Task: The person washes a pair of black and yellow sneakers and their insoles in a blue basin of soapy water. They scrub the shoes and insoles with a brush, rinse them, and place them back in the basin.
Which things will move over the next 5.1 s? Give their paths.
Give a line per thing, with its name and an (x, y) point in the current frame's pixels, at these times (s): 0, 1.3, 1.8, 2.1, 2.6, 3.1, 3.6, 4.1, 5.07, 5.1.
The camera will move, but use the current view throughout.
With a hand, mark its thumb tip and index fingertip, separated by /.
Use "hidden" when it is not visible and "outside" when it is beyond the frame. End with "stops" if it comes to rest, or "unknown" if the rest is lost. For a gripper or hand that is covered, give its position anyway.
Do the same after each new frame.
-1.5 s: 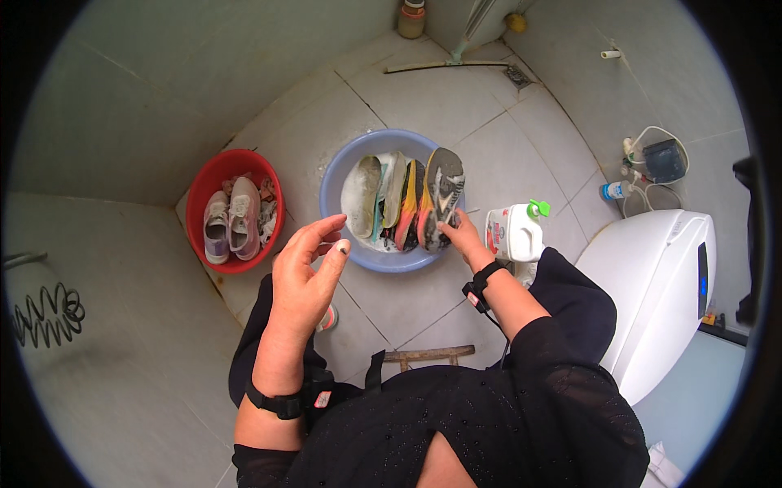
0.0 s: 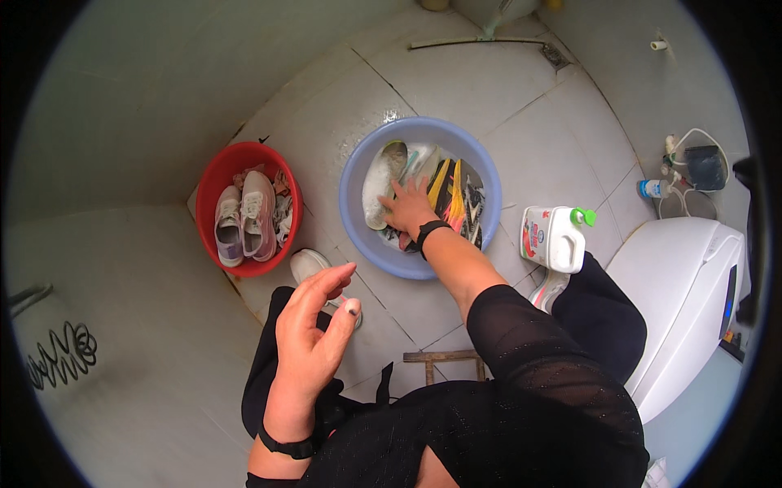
grey and green insole: (422, 165) (422, 165) (422, 165) (422, 165) (422, 165) (422, 165) hidden hidden (415, 218) (415, 221)
grey and green insole: (384, 179) (429, 212) (409, 215) (403, 215) (392, 219) (384, 216) (389, 226) (401, 229) (404, 205) (405, 202)
left hand: (354, 304)/(349, 269) (373, 300)/(366, 264) (369, 304)/(362, 269) (374, 305)/(367, 270) (373, 306)/(367, 272) (376, 308)/(368, 275) (373, 309)/(369, 275) (378, 310)/(373, 275) (385, 316)/(384, 278) (386, 317)/(385, 279)
right hand: (390, 217)/(384, 199) (408, 230)/(408, 229) (396, 251)/(394, 240) (403, 240)/(408, 229) (406, 238)/(406, 212) (396, 247)/(394, 222) (412, 248)/(402, 230) (429, 252)/(417, 232) (428, 230)/(415, 204) (431, 231)/(419, 202)

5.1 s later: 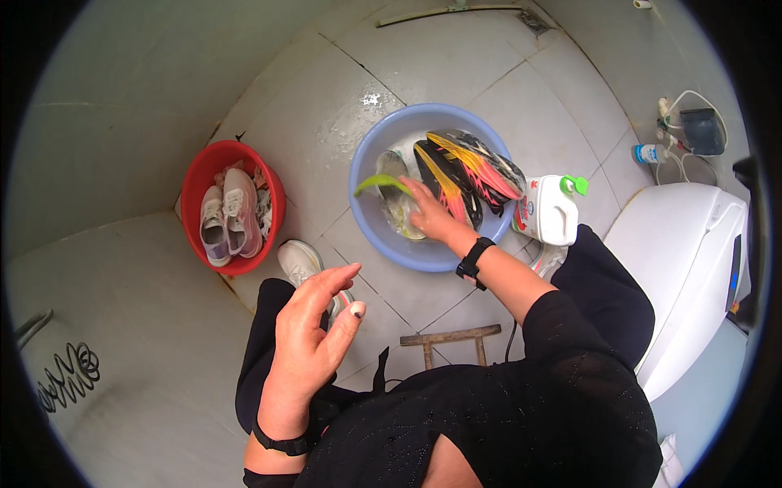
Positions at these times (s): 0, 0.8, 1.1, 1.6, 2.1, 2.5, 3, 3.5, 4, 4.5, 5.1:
grey and green insole: (397, 201) (406, 218) (412, 208) (405, 193) (432, 208) (445, 231) (443, 230) (447, 225) (396, 206) stops
grey and green insole: (384, 183) (382, 210) (388, 212) (398, 213) (417, 233) (428, 263) (433, 245) (431, 256) hidden hidden hidden
left hand: (357, 308)/(353, 268) (357, 306)/(353, 267) (361, 306)/(355, 267) (357, 277)/(349, 243) (374, 222)/(392, 247) (396, 205)/(449, 193) (447, 228)/(446, 201) (426, 211)/(441, 195) (395, 198)/(376, 171) (413, 201)/(384, 178) (408, 200)/(381, 185)
right hand: (415, 210)/(400, 182) (421, 234)/(405, 222) (433, 226)/(428, 208) (417, 208)/(412, 202) (439, 225)/(425, 207) (463, 283)/(443, 251) (463, 274)/(456, 268) (468, 246)/(470, 237) (534, 281)/(536, 255) (572, 308)/(574, 281) (556, 296)/(552, 268)

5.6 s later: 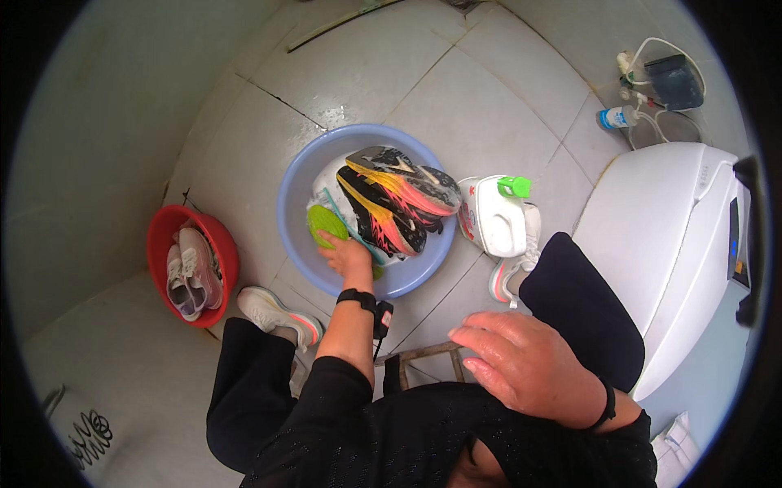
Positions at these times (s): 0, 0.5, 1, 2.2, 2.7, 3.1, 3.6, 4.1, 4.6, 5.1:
grey and green insole: (338, 238) (338, 222) (334, 223) (330, 226) (347, 261) (348, 293) (349, 244) (369, 227) (456, 182) (457, 205)
left hand: (349, 241)/(318, 232) (342, 231)/(326, 208) (349, 233)/(337, 212) (342, 245)/(334, 230) (337, 286)/(339, 258) (344, 337)/(355, 286) (344, 242)/(342, 220) (363, 226)/(363, 212) (440, 162)/(460, 167) (444, 185)/(465, 192)
right hand: (471, 368)/(462, 335) (465, 363)/(457, 330) (456, 373)/(444, 346) (451, 364)/(453, 355) (398, 270)/(409, 255) (362, 249)/(356, 226) (489, 190)/(489, 172) (501, 144)/(501, 139) (496, 156)/(492, 143) (494, 152)/(490, 142)

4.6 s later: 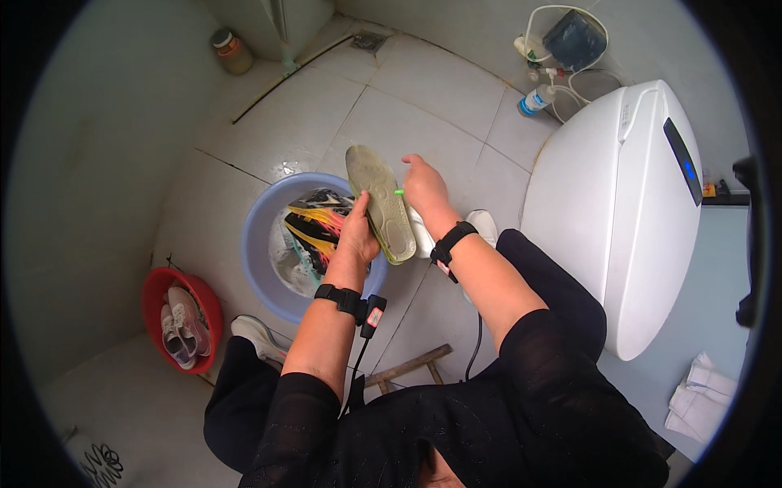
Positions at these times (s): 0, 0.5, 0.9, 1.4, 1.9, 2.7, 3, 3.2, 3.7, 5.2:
grey and green insole: (381, 204) (387, 223) (363, 247) (320, 308) (289, 350) (209, 291) (250, 312) (208, 289) (272, 330) (284, 305)
left hand: (362, 190)/(384, 190) (370, 209)/(393, 211) (340, 233)/(368, 229) (279, 292)/(314, 271) (272, 348)/(275, 303) (183, 298)/(201, 261) (199, 305)/(214, 267) (191, 301)/(213, 265) (208, 306)/(233, 272) (234, 297)/(269, 271)
right hand: (412, 172)/(408, 162) (410, 169)/(407, 162) (364, 192)/(371, 166) (245, 237)/(248, 193) (193, 282)/(195, 256) (253, 381)/(212, 345) (199, 291)/(180, 243) (238, 358)/(202, 322) (183, 300)/(165, 253) (204, 257)/(219, 207)

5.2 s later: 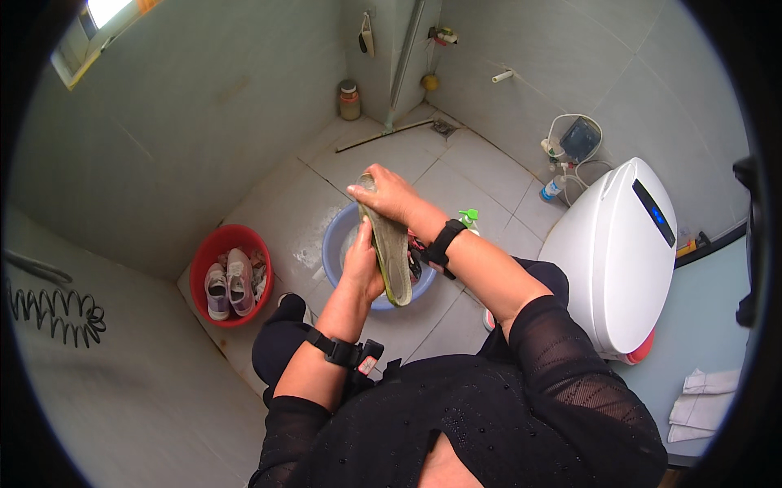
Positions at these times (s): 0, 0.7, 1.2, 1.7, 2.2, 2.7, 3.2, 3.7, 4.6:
grey and green insole: (387, 242) (364, 208) (388, 246) (366, 227) (390, 250) (371, 226) (397, 203) hidden hidden
grey and green insole: hidden hidden hidden hidden hidden hidden (353, 227) (378, 234) (441, 241)
left hand: (363, 218)/(391, 213) (341, 212)/(367, 197) (370, 222)/(395, 221) (340, 220)/(374, 212) (363, 222)/(386, 213) (353, 218)/(360, 207) (330, 213)/(349, 201) (357, 220)/(372, 216) (438, 231)/(431, 220)
right hand: (353, 188)/(363, 173) (353, 246)/(350, 211) (354, 171)/(361, 180) (372, 291)/(367, 252) (355, 192)/(362, 177) (379, 200)/(366, 200) (410, 182)/(403, 185) (390, 220)/(377, 224) (465, 214)/(463, 210)

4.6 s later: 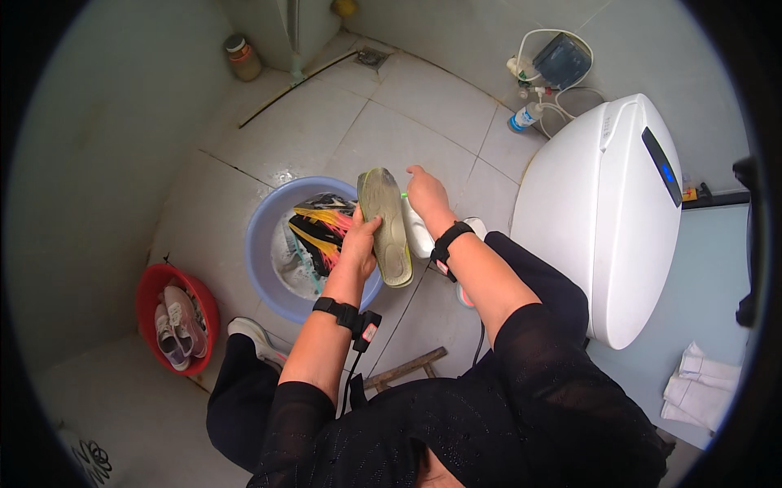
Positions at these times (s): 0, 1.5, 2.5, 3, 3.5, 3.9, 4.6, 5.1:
grey and green insole: (386, 226) (305, 331) (289, 333) (290, 334) (300, 324) (251, 285) (298, 343) (243, 305)
left hand: (379, 216)/(369, 197) (286, 330)/(269, 282) (256, 312)/(267, 288) (259, 306)/(269, 284) (239, 297)/(274, 266) (207, 296)/(229, 263) (190, 314)/(226, 264) (191, 295)/(206, 267)
right hand: (414, 180)/(411, 170) (266, 302)/(254, 250) (252, 278)/(254, 257) (264, 279)/(275, 282) (219, 254)/(226, 222) (242, 350)/(211, 309) (215, 309)/(192, 266) (265, 315)/(266, 287)

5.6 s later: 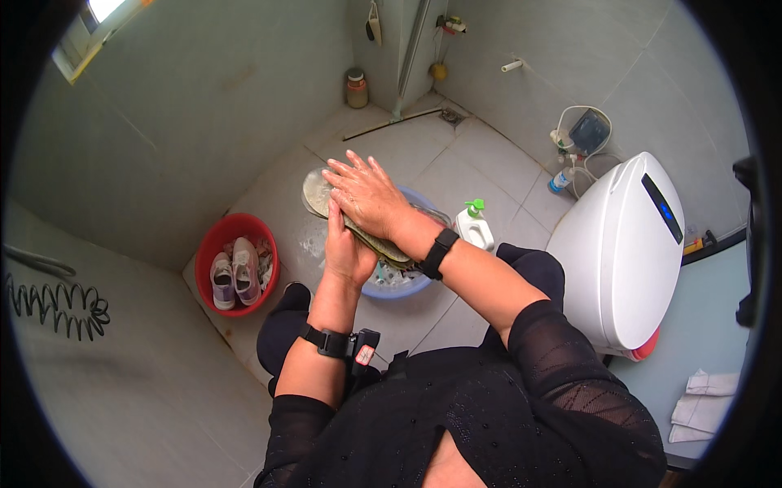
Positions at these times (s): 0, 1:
grey and green insole: (357, 223) (337, 206)
right hand: (336, 203)/(329, 173) (356, 240)/(343, 208)

